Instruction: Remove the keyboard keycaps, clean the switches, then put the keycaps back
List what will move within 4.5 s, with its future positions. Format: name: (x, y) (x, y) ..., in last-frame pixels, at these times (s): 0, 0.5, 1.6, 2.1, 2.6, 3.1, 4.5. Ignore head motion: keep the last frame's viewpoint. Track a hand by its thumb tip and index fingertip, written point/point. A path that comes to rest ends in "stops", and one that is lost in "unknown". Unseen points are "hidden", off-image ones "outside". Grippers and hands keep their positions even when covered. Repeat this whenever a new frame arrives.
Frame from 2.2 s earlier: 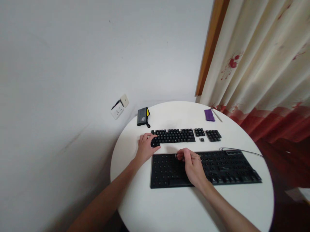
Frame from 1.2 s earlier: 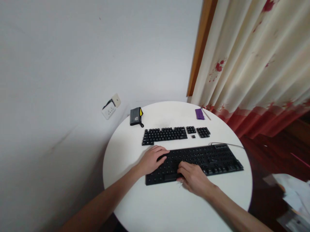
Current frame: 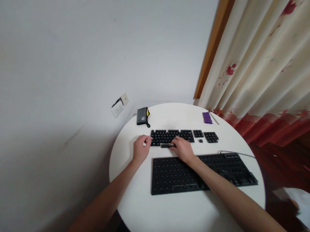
wire keycap puller: hidden hidden (220, 155) (217, 175) (211, 180) (208, 169) (189, 144)
small black keycap: hidden hidden hidden hidden (203, 183) (193, 166) (186, 146)
left hand: (150, 138)/(152, 140) (152, 139)/(154, 142) (161, 145)/(163, 149) (192, 169)/(195, 173) (195, 168)/(195, 173) (199, 177)/(200, 167) (173, 145)/(173, 142)
right hand: (171, 148)/(172, 146) (172, 147)/(173, 145) (218, 149)/(209, 156) (209, 169)/(210, 179) (204, 175)/(202, 182) (210, 165)/(209, 173) (188, 147)/(187, 145)

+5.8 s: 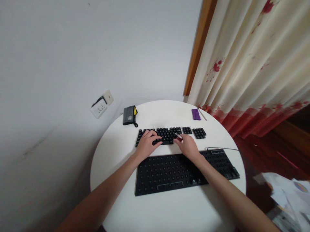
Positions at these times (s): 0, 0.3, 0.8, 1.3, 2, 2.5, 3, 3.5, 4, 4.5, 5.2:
wire keycap puller: (179, 137) (207, 150) (207, 174) (203, 175) (193, 164) (189, 159) (186, 164) (189, 157) (191, 158) (185, 148) (180, 140)
small black keycap: hidden hidden hidden (195, 180) (178, 162) (176, 159) (175, 160) (179, 159) (178, 155) (174, 156) (176, 143)
left hand: (161, 141)/(162, 138) (162, 140)/(164, 140) (169, 148)/(172, 149) (170, 152)/(172, 153) (180, 166)/(182, 162) (177, 162)/(179, 158) (175, 165)/(176, 161) (179, 163)/(183, 158) (176, 157)/(179, 154) (175, 158)/(173, 153) (164, 143)/(163, 150)
right hand: (176, 139)/(177, 142) (208, 145)/(200, 150) (202, 167)/(201, 178) (197, 171)/(196, 180) (187, 158)/(182, 163) (184, 154)/(178, 156) (180, 159)/(173, 160) (186, 151)/(180, 157) (187, 152)/(181, 158) (178, 159)/(174, 157) (179, 145)/(180, 145)

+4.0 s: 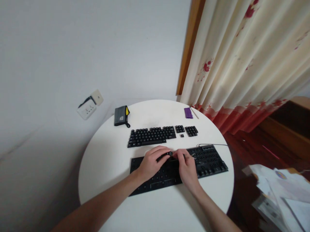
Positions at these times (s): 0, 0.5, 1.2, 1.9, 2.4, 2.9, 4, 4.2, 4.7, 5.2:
wire keycap puller: (183, 155) (178, 147) (173, 138) (171, 137) (205, 157) (199, 170) (186, 161) (183, 158) (184, 156) (189, 160)
small black keycap: (170, 153) (167, 154) (169, 142) stops
small black keycap: hidden hidden hidden hidden hidden (193, 176) (172, 161) (170, 158) (172, 157) (174, 154)
left hand: (168, 155)/(172, 152) (167, 156)/(165, 152) (156, 143)/(156, 149) (156, 144)/(157, 149) (160, 147)/(161, 153) (163, 149)/(163, 155) (173, 165)/(175, 159) (171, 159)/(175, 158) (172, 161)/(177, 155) (170, 158)/(173, 154)
right hand: (179, 150)/(174, 156) (171, 157)/(166, 155) (172, 144)/(174, 143) (171, 143)/(172, 143) (203, 151)/(197, 160) (193, 166)/(194, 175) (179, 156)/(176, 162) (177, 155)/(171, 156) (177, 151)/(173, 155) (181, 152)/(175, 154)

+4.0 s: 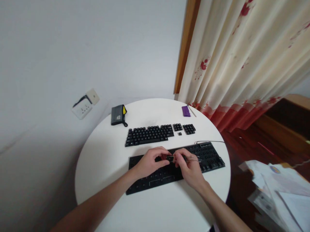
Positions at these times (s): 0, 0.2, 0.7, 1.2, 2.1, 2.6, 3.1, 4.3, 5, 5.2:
wire keycap puller: (183, 159) (180, 156) (182, 153) (186, 157) (173, 149) (175, 137) (171, 136) hidden (176, 137) (176, 137)
small black keycap: (170, 159) (168, 156) (170, 155) (171, 152) (168, 149) (172, 141) (170, 139) (170, 138) hidden hidden
small black keycap: hidden hidden hidden hidden hidden hidden hidden (195, 168) (175, 139) (174, 139)
left hand: (170, 162)/(172, 156) (168, 157)/(172, 155) (169, 159)/(174, 153) (167, 156)/(170, 152) (164, 151)/(164, 146) (157, 144)/(161, 149) (157, 144)/(161, 149) (166, 152)/(169, 154) stops
right hand: (177, 154)/(173, 159) (174, 152)/(169, 154) (175, 149)/(171, 153) (178, 150)/(172, 152) (172, 150)/(168, 149) (175, 142)/(176, 142) (172, 140)/(173, 141) (198, 169)/(194, 168) (176, 141)/(175, 139) (176, 141)/(175, 137)

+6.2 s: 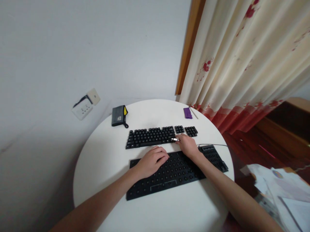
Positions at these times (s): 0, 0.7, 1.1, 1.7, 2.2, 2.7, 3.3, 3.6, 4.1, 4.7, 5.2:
black keyboard base: (178, 169) (178, 169) (178, 169) (178, 169) (178, 169) (178, 168) (166, 171) stops
wire keycap puller: (175, 139) (177, 137) (178, 137) (174, 143) (174, 142) (238, 162) (213, 176) (202, 174) (207, 171) (193, 173) (193, 167)
small black keycap: hidden hidden hidden hidden hidden hidden hidden (192, 178) (194, 177) (178, 170) (180, 169)
left hand: (169, 157)/(170, 160) (169, 157)/(171, 160) (169, 157)/(171, 159) (169, 158)/(171, 159) (169, 158)/(171, 159) (173, 191)/(184, 165) (171, 182)/(179, 160) (177, 183)/(185, 170) (177, 184)/(185, 170) (180, 173)/(180, 170) (176, 171)/(182, 168)
right hand: (177, 142)/(176, 138) (176, 139)/(175, 136) (177, 138)/(176, 132) (174, 144)/(172, 135) (174, 141)/(173, 133) (232, 154)/(223, 161) (207, 170)/(205, 177) (196, 169)/(196, 178) (199, 164)/(200, 174) (185, 168)/(179, 166) (186, 163)/(180, 165)

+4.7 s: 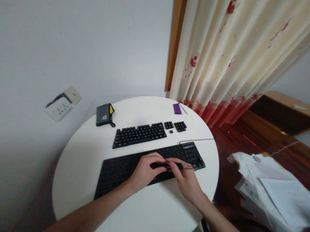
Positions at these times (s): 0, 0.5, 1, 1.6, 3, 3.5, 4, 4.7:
wire keycap puller: (179, 166) (180, 161) (168, 162) (172, 133) (190, 133) (192, 165) (190, 171) (178, 164)
small black keycap: (165, 165) (167, 164) (163, 154) (172, 137) (170, 135) stops
small black keycap: hidden hidden hidden hidden hidden (183, 169) (183, 170) (166, 166)
left hand: (167, 167)/(168, 165) (164, 166)/(169, 162) (161, 158)/(160, 153) (153, 151)/(157, 154) (155, 152)/(158, 155) (157, 154)/(160, 157) (158, 153)/(160, 158) (167, 166)/(169, 162)
right hand: (171, 162)/(166, 161) (173, 157)/(168, 160) (168, 154)/(162, 151) (174, 138)/(173, 138) (187, 131)/(180, 134) (188, 162)/(186, 166) (183, 166)/(181, 172) (177, 159)/(173, 166)

